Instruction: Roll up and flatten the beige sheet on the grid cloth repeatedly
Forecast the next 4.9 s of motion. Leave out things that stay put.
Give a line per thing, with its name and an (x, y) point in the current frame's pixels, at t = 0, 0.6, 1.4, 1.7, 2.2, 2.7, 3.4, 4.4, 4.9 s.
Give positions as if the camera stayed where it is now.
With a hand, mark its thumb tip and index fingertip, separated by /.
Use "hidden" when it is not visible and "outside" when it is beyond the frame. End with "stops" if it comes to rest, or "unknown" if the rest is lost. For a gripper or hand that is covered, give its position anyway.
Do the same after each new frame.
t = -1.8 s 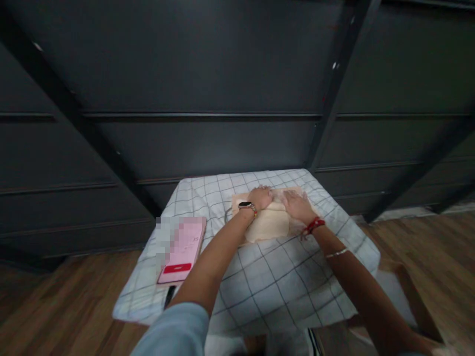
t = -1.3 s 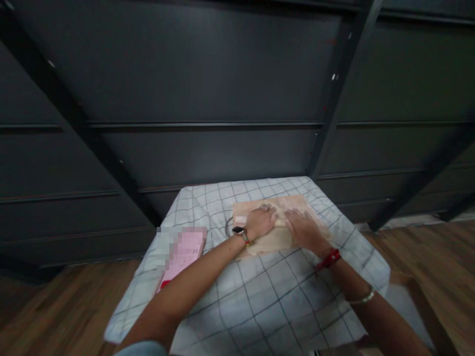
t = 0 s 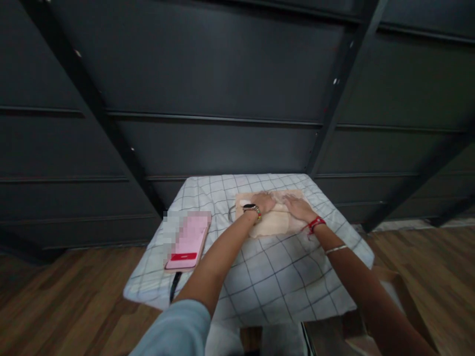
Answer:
wooden rolling pin: (273, 207) (273, 207) (273, 209) (269, 216) (272, 209) (273, 207) (276, 210) (275, 215) (253, 214)
left hand: (273, 200)/(272, 202) (275, 201)/(273, 202) (276, 205)/(274, 205) (275, 218)/(274, 208) (276, 208)/(274, 206) (276, 201)/(272, 202) (279, 206)/(275, 207) (267, 207)/(264, 208) (238, 215)/(237, 211)
right hand: (286, 201)/(283, 199) (288, 206)/(283, 200) (285, 215)/(284, 208) (286, 225)/(285, 214) (287, 214)/(284, 207) (287, 204)/(284, 200) (291, 220)/(285, 209) (294, 223)/(293, 216) (264, 210)/(269, 208)

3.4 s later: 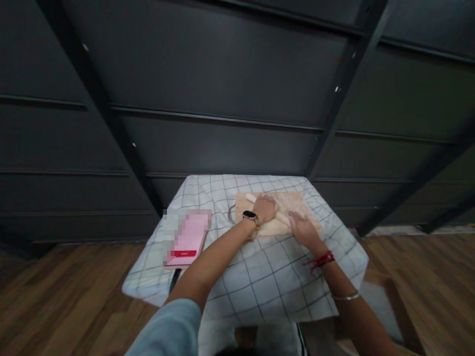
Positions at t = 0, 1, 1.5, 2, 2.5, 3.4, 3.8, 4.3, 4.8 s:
wooden rolling pin: (275, 212) (274, 216) (252, 215) (246, 207) (249, 209) (247, 205) (248, 206) stops
left hand: (277, 207)/(273, 209) (267, 208)/(263, 209) (238, 216)/(236, 212) (237, 199)/(235, 200) (247, 207)/(246, 199) (241, 197)/(238, 198) (245, 206)/(243, 199) (243, 215)/(246, 206) (243, 215)/(247, 209)
right hand: (290, 221)/(284, 210) (292, 225)/(291, 218) (263, 211)/(268, 210) (250, 193)/(249, 189) (256, 205)/(251, 199) (253, 198)/(250, 194) (251, 205)/(249, 196) (254, 211)/(251, 202) (255, 210)/(251, 203)

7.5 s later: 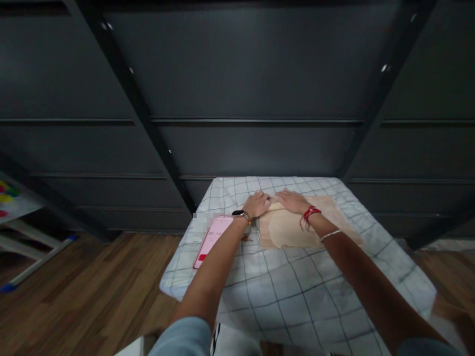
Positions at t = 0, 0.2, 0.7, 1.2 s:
right hand: (278, 200)/(275, 197) (278, 204)/(275, 202) (283, 217)/(281, 209) (289, 215)/(285, 209)

